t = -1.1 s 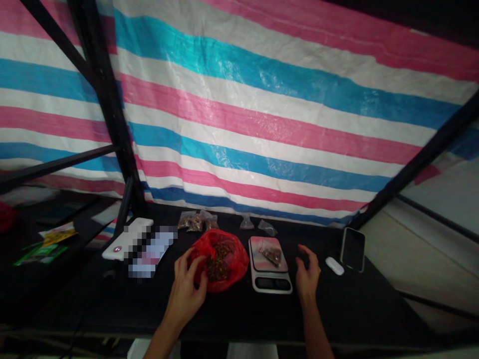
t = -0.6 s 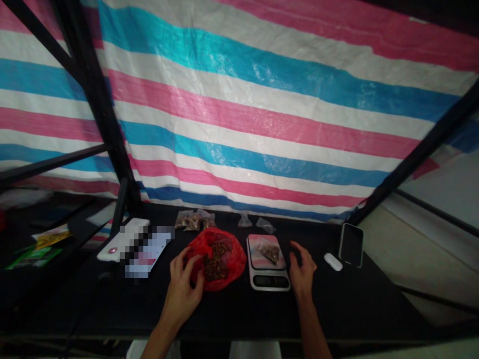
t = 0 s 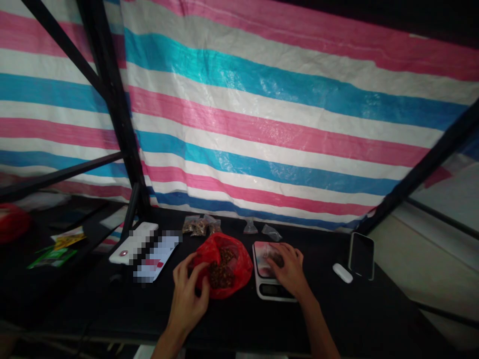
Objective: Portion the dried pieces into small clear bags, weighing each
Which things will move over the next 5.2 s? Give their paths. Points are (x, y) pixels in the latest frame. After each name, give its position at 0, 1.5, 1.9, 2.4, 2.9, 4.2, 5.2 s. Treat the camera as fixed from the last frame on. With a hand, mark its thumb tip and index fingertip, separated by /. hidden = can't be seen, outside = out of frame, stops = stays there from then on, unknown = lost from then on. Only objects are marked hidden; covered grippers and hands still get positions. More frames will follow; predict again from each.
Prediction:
small clear bag of dried pieces: (274, 258) (231, 235) (231, 236) (233, 234) (215, 216) stops
small clear zip bag: (250, 226) (250, 226) (250, 226) (250, 226) (251, 227) (233, 237) (220, 251)
left hand: (203, 277)/(208, 265) (224, 227)/(229, 231) (226, 230)/(231, 231) (228, 232)/(231, 234) (211, 215)/(211, 218) (231, 238)/(234, 223) (226, 244)/(224, 244)
right hand: (269, 257)/(269, 245) (238, 227)/(241, 225) (235, 230)/(238, 225) (234, 231)/(237, 222) (247, 225)/(248, 216) (236, 228)/(236, 222) (237, 263)/(228, 257)

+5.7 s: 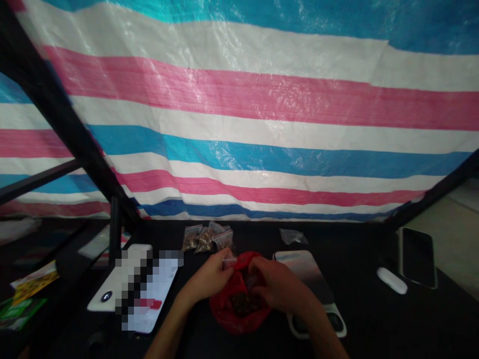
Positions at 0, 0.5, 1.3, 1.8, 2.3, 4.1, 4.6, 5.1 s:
small clear zip bag: (230, 261) (225, 253) (228, 249) (229, 244) (226, 244) (234, 265) (227, 258) (226, 251)
red plastic bag of dried pieces: (240, 295) (244, 290) (247, 283) (246, 278) (245, 279) (248, 275) (248, 277) (248, 272)
small clear scoop cup: (253, 281) hidden hidden hidden hidden (248, 272) hidden hidden
left hand: (232, 268)/(237, 267) (233, 260)/(233, 259) (236, 259)/(238, 255) (236, 253)/(236, 252) (231, 250)/(233, 248) (240, 282)/(247, 264) (237, 277)/(239, 263) (237, 251)/(232, 255)
right hand: (260, 286)/(250, 278) (256, 288)/(251, 274) (267, 278)/(258, 262) (270, 273)/(257, 258) (267, 282)/(251, 263) (254, 283)/(243, 268) (252, 282)/(246, 270) (249, 278)/(240, 263)

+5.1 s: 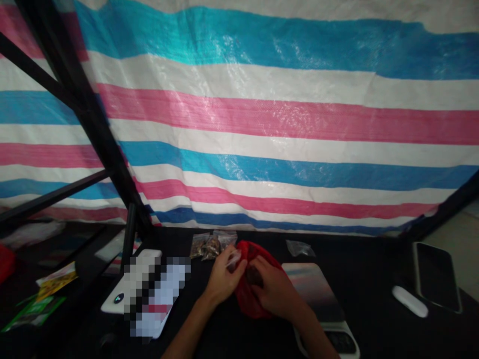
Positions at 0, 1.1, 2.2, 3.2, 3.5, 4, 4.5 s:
small clear zip bag: (234, 259) (235, 262) (244, 271) (242, 269) (238, 263) (225, 255) (231, 260)
red plastic bag of dried pieces: (255, 280) (259, 307) (255, 316) stops
small clear scoop cup: hidden (258, 275) (252, 270) (249, 272) (259, 262) hidden hidden
left hand: (244, 259)/(239, 263) (246, 269)/(241, 262) (247, 272)/(250, 266) (255, 272)/(251, 259) (249, 262)/(246, 259) (235, 251)/(231, 252) (240, 259)/(237, 252)
right hand: (256, 289)/(246, 273) (262, 284)/(252, 274) (255, 277)/(245, 264) (256, 276)/(245, 266) (263, 267)/(257, 255) (242, 307)/(235, 303) (234, 299)/(232, 296)

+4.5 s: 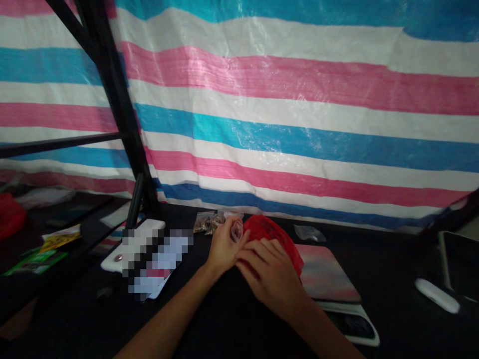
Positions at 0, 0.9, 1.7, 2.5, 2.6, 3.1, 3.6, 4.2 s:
small clear zip bag: (237, 231) (244, 238) (218, 235) (241, 236) stops
red plastic bag of dried pieces: (269, 239) (265, 251) (261, 239) (264, 240) (264, 240) (265, 243) (266, 246) (270, 247)
left hand: (246, 231)/(242, 224) (248, 247)/(246, 237) (229, 227)/(223, 230) (247, 245)/(243, 233) unknown
right hand: (239, 262)/(237, 260) (277, 252)/(266, 245) (282, 230)/(275, 218) (272, 253)/(260, 241) (273, 255)/(259, 244) (276, 255)/(262, 242) (270, 257)/(262, 246) (269, 245)/(263, 237)

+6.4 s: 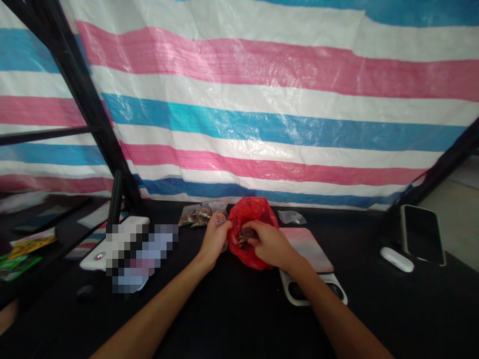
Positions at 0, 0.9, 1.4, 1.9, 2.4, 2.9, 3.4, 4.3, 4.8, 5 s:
small clear zip bag: (220, 219) (232, 229) (231, 228) (228, 226) (224, 225) (226, 225) (231, 229) (227, 240) (222, 233) (227, 228)
small clear scoop cup: (247, 234) (240, 223) (255, 231) (255, 232) (249, 235) (250, 224) (236, 224) (252, 230) stops
left hand: (231, 224)/(226, 222) (243, 227)/(242, 223) (236, 238)/(232, 226) (238, 234)/(232, 226) (232, 231)/(227, 225) (234, 225)/(230, 223) (241, 228)/(241, 223) (240, 229)/(236, 230) (233, 228)/(228, 223) (237, 231)/(233, 226)
right hand: (253, 241)/(242, 231) (250, 223)/(236, 214) (260, 234)/(251, 227) (261, 236)/(252, 228) (252, 242)/(246, 235) (256, 227)/(249, 218) (246, 226)/(230, 216) (257, 234)/(246, 227) (262, 237)/(253, 229) (259, 237)/(254, 230)

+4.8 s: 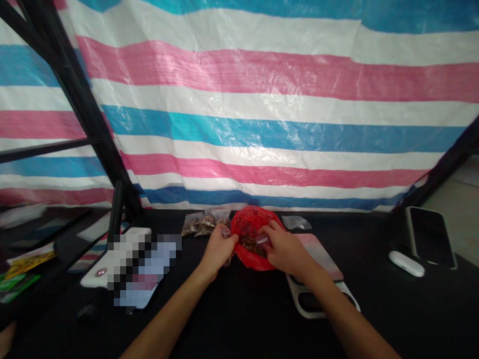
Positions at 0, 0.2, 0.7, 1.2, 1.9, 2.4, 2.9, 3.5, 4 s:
small clear zip bag: (227, 242) (232, 237) (230, 235) (239, 238) (230, 232) (235, 229) (243, 240) stops
small clear scoop cup: (261, 239) (260, 240) (257, 242) (247, 233) (259, 232) (262, 232) (259, 236) (261, 233) (261, 239)
left hand: (237, 237)/(232, 232) (242, 240)/(238, 234) (241, 237)/(236, 234) (253, 239)/(245, 229) (239, 226)/(234, 219) (243, 232)/(239, 215) (240, 246)/(252, 227) (245, 242)/(247, 227) (242, 244)/(250, 230)
right hand: (268, 245)/(258, 236) (265, 245)/(259, 237) (261, 248)/(253, 240) (254, 236)/(240, 227) (267, 237)/(254, 228) (256, 232)/(249, 226) (265, 231)/(253, 228) (267, 224)/(257, 219) (265, 232)/(254, 217)

